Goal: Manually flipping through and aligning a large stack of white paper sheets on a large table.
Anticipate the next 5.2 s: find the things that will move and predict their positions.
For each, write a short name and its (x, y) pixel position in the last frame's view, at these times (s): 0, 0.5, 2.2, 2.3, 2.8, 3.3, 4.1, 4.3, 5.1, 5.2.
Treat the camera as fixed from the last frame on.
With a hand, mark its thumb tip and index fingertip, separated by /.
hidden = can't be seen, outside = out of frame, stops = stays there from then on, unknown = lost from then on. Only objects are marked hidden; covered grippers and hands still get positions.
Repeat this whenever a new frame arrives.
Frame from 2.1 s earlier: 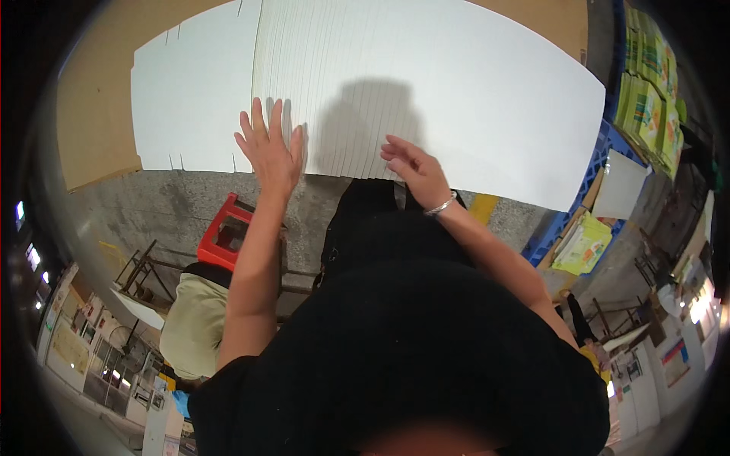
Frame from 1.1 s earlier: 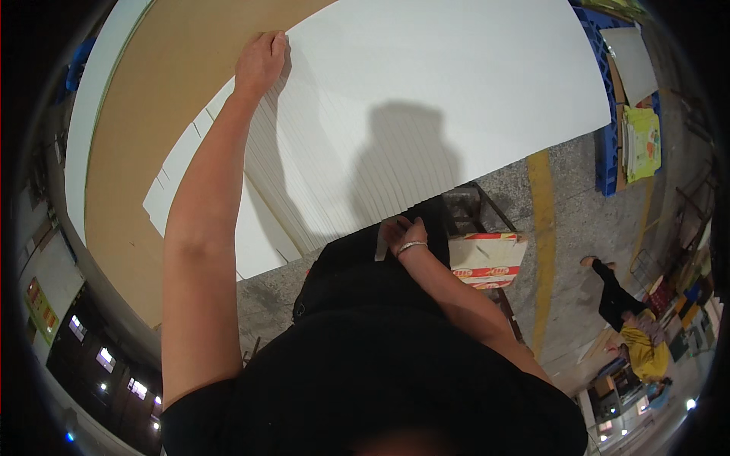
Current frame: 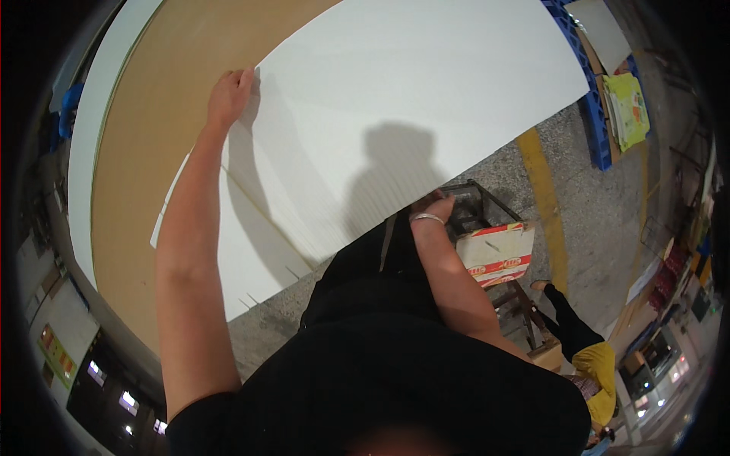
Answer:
fanned stack of white paper sheets: (359, 114) (385, 97) (364, 120) (361, 121) (362, 116) (365, 110) (358, 111) (358, 117) (346, 122) (346, 122)
left hand: (252, 65)/(247, 72) (336, 2)/(323, 17) (258, 293)/(277, 283) (276, 269)/(292, 250) (276, 262)/(292, 252) (275, 260)/(292, 248) outside outside (258, 83)/(223, 64) (233, 175)/(192, 159)
right hand: (450, 190)/(433, 180) (494, 162)/(474, 147) (469, 151)/(462, 147) (483, 146)/(472, 140) (473, 142)/(464, 140) (472, 133)/(466, 134) (544, 118)/(524, 108) (548, 107)/(527, 99) (561, 136)/(547, 133) (564, 140)/(558, 134)

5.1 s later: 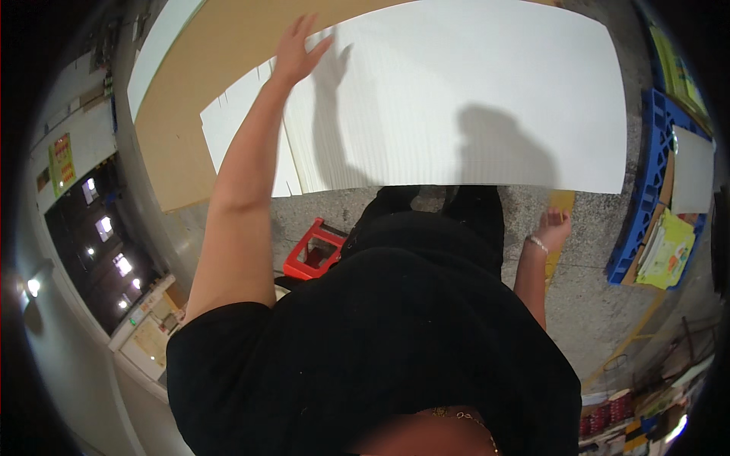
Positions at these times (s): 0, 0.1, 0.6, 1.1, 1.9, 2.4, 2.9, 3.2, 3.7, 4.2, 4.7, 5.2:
fanned stack of white paper sheets: (416, 97) (416, 97) (416, 97) (416, 97) (402, 86) (408, 86) (407, 84) (404, 84) (401, 82) (410, 82) (416, 79) (417, 76)
left hand: (331, 41)/(313, 14) (285, 96)/(261, 69) (283, 183)/(260, 152) (286, 182)/(262, 150) (267, 169)/(271, 131) (269, 162)/(271, 122) stops
right hand: (568, 219)/(560, 208) (561, 222)/(562, 215) (383, 169)/(383, 155) (375, 161)/(394, 148) (355, 179)/(356, 162) (330, 176)/(340, 158) (334, 172)/(341, 160) (307, 173)/(306, 153) (307, 170)/(296, 154) (321, 164)/(312, 147) (379, 161)/(384, 162) (353, 166)/(364, 152)

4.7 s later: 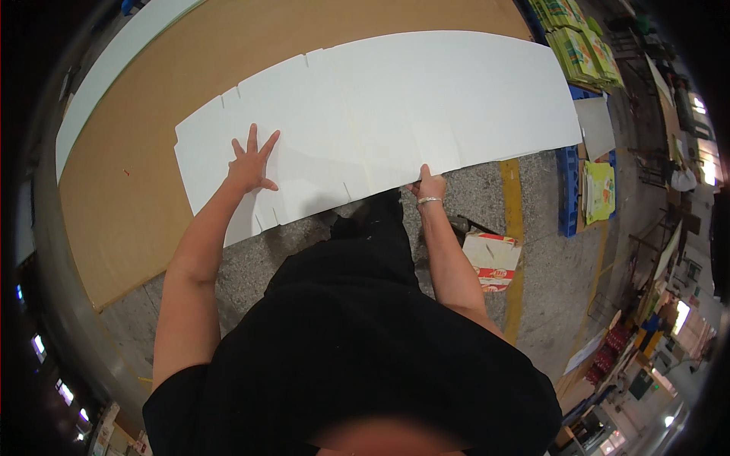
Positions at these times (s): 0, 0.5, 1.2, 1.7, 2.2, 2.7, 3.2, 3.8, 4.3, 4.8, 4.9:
fanned stack of white paper sheets: (376, 116) (387, 108) (349, 116) (367, 114) (396, 118) (409, 114) (407, 115) (403, 112) (394, 114) (377, 112) (376, 112)
left hand: (269, 190)/(279, 133) (268, 196)/(274, 137) (282, 187)/(288, 131) (273, 191)/(272, 131) (256, 200)/(264, 140) (251, 206)/(257, 145) (250, 208)/(252, 149) (251, 206)/(257, 146) (259, 205)/(259, 146) (257, 202)/(262, 142) (258, 200)/(266, 140)
right hand: (423, 164)/(419, 169) (408, 169)/(407, 158) (423, 165)/(425, 159) (428, 163)/(420, 165) (415, 174)/(407, 182) (409, 183)/(401, 199) (411, 189)/(402, 206) (430, 171)/(442, 154) (414, 176)/(425, 160) (409, 194)/(402, 172) (379, 197)/(379, 175)

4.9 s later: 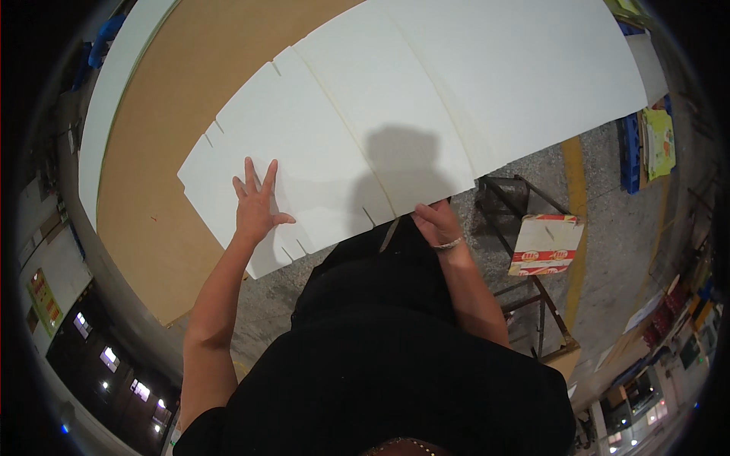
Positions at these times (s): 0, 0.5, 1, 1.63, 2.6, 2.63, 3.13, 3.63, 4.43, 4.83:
fanned stack of white paper sheets: (394, 97) (375, 111) (379, 111) (375, 117) (384, 118) (385, 119) (394, 108) stops
left hand: (288, 223)/(275, 162) (289, 219)/(278, 158) (287, 218)/(277, 159) (284, 220)/(274, 162) (281, 219)/(271, 163) (281, 221)/(271, 164) (280, 222)/(270, 164) (276, 180)/(264, 142) (262, 94)/(237, 71) (296, 220)/(259, 173)
right hand: (417, 207)/(414, 176) (382, 209)/(385, 180) (383, 202)/(391, 170) (376, 199)/(380, 168) (407, 186)/(419, 179) (413, 185)/(420, 181) (433, 175)/(424, 192) (461, 189)/(443, 191) (461, 197)/(463, 189) (431, 156)/(442, 151)

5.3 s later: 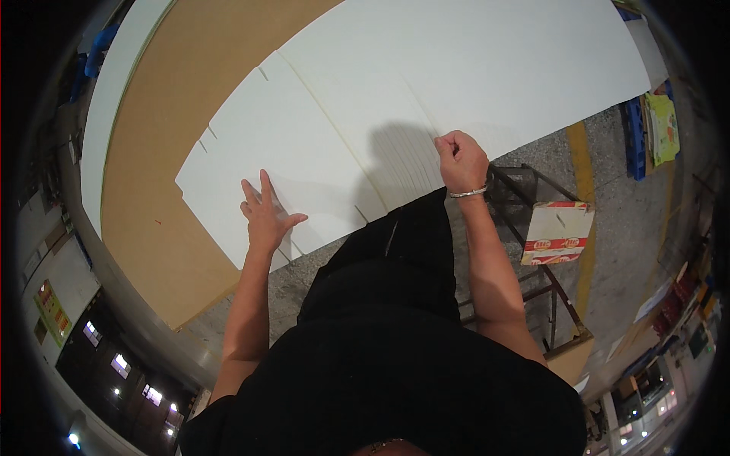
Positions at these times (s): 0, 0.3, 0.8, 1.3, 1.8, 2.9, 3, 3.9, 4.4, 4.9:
fanned stack of white paper sheets: (394, 97) (386, 98) (378, 104) (370, 109) (358, 118) (345, 129) (349, 128) (375, 106) (368, 111) (376, 103)
left hand: (304, 221)/(264, 171) (304, 220)/(265, 171) (299, 223)/(268, 171) (290, 225)/(274, 172) (290, 222)/(273, 170) (292, 226)/(272, 175) (291, 226)/(272, 176) stops
right hand: (438, 140)/(445, 147) (442, 139)/(447, 144) (439, 154)/(441, 141) (382, 201)/(382, 173) (377, 196)/(386, 166) (388, 190)/(389, 151) (385, 188)/(382, 151) (437, 158)/(427, 170) (443, 165)/(436, 183) (428, 162)/(434, 149)

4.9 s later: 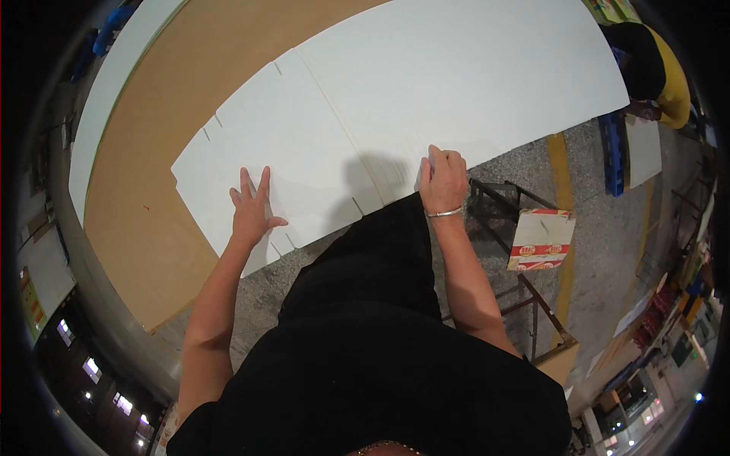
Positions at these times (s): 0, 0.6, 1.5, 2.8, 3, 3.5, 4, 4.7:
right hand: (427, 160)/(434, 148) (425, 152)/(433, 159) (410, 156)/(418, 151) (403, 157)/(415, 162) (402, 157)/(413, 161) (397, 160)/(407, 151) (394, 167)/(402, 152) (376, 168)/(386, 165)

